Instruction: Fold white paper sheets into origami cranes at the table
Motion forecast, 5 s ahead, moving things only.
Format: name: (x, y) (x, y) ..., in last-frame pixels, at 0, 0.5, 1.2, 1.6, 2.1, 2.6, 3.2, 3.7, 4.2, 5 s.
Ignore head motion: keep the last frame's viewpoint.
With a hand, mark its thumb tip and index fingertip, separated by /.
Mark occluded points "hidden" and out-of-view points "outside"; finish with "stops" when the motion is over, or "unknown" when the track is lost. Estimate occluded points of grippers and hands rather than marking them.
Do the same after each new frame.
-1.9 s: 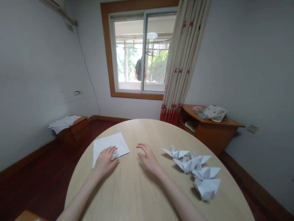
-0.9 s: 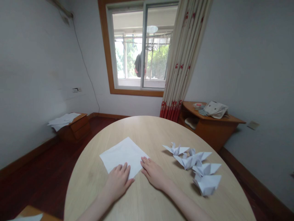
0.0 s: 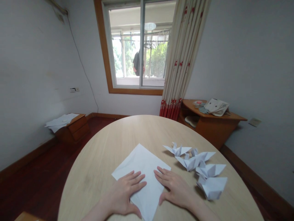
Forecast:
white square paper sheet: (142, 174) (142, 170) (145, 168) (146, 170) (146, 173) stops
left hand: outside/(147, 183) (140, 194)/(144, 187) (134, 174)/(134, 168) (132, 172)/(129, 169) (132, 173)/(131, 169) (139, 177)/(140, 168) (143, 182)/(143, 166) (141, 184)/(140, 166) (138, 181)/(138, 165) (137, 181)/(137, 163)
right hand: (157, 205)/(151, 175) (157, 200)/(151, 178) (162, 172)/(160, 177) (162, 170)/(162, 176) (161, 172)/(159, 166) (155, 178)/(151, 166) (150, 182)/(147, 168) (150, 182)/(147, 168) (152, 184)/(151, 167) (160, 178)/(158, 163)

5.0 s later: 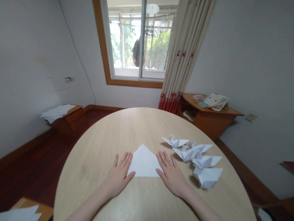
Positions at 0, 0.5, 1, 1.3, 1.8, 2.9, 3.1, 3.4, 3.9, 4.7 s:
white square paper sheet: (144, 163) (144, 162) (142, 158) (142, 160) (143, 174) (140, 175) (141, 175) (143, 177) (143, 175) (145, 168)
left hand: (134, 172)/(134, 154) (133, 169)/(135, 152) (129, 163)/(129, 147) (128, 163)/(126, 147) (127, 161)/(133, 162) (134, 175)/(137, 165) (131, 170)/(135, 165) (131, 167)/(135, 165) (133, 171)/(138, 168) (136, 187)/(143, 168)
right hand: (156, 169)/(155, 155) (156, 168)/(155, 154) (158, 168)/(154, 154) (160, 169)/(157, 156) (159, 172)/(152, 164) (153, 185)/(145, 170) (152, 190)/(145, 177) (150, 197)/(142, 187) (151, 200)/(143, 172) (154, 188)/(146, 173)

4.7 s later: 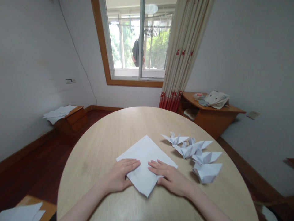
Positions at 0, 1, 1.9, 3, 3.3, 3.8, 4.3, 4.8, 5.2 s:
left hand: (136, 182)/(143, 164) (131, 162)/(128, 168) (132, 163)/(129, 159) (142, 172)/(143, 158) (142, 173)/(144, 158) (141, 174)/(139, 153) (137, 174)/(137, 155) (133, 170)/(136, 155) (132, 169)/(136, 155)
right hand: (154, 182)/(146, 169) (158, 161)/(160, 167) (158, 159)/(159, 160) (146, 174)/(143, 160) (146, 175)/(142, 159) (146, 175)/(147, 156) (149, 175)/(151, 154) (156, 170)/(154, 153) (158, 168)/(155, 153)

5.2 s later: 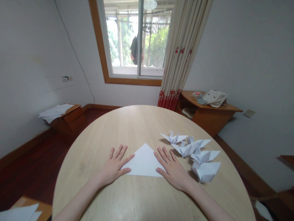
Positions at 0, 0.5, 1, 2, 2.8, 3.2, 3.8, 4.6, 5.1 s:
white square paper sheet: (145, 163) (144, 162) (144, 162) (142, 157) (140, 170) (139, 172) (141, 167) (142, 166) (142, 164)
left hand: (131, 169)/(134, 155) (129, 164)/(132, 152) (133, 172)/(134, 153) (129, 161)/(128, 155) (126, 161)/(129, 173) (136, 176)/(132, 170) (133, 170)/(139, 163) (132, 197)/(142, 174) (125, 183)/(133, 185)
right hand: (157, 168)/(154, 152) (157, 167)/(154, 152) (156, 167)/(155, 150) (157, 165)/(155, 148) (153, 173)/(145, 165) (150, 179)/(142, 167) (148, 180)/(143, 165) (149, 181)/(143, 165) (152, 178)/(144, 167)

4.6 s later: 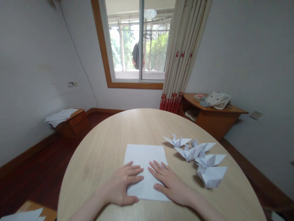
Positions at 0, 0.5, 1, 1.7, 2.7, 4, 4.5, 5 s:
white square paper sheet: (146, 171) (146, 168) (147, 161) (146, 159) (149, 167) (146, 168) stops
left hand: (136, 203)/(145, 179) (129, 188)/(137, 189) (129, 169)/(133, 171) (130, 169)/(126, 151) (133, 168)/(132, 153) (143, 175)/(145, 160) (142, 178)/(144, 160) (134, 178)/(139, 159)
right hand: (153, 186)/(147, 169) (156, 183)/(148, 171) (170, 188)/(151, 174) (161, 167)/(153, 165) (163, 164)/(164, 150) (149, 177)/(147, 161) (150, 179)/(147, 162) (157, 179)/(153, 162)

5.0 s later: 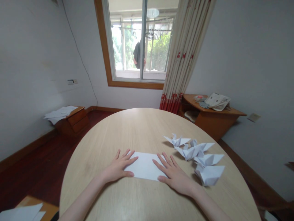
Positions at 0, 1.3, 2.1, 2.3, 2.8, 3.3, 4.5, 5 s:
white square paper sheet: (146, 166) (149, 166) (149, 166) (149, 166) (149, 167) (150, 166) (147, 173) (147, 170)
left hand: (134, 175)/(139, 157) (138, 169)/(137, 150) (141, 170)/(140, 152) (141, 170)/(141, 151) (139, 167)/(140, 150) (137, 163)/(138, 149) (138, 170)/(140, 171) (139, 172)/(146, 171)
right hand: (157, 177)/(152, 160) (161, 170)/(159, 154) (160, 167)/(156, 152) (160, 166)/(156, 152) (162, 164)/(158, 151) (171, 167)/(162, 156) (156, 173)/(148, 166) (156, 175)/(149, 166)

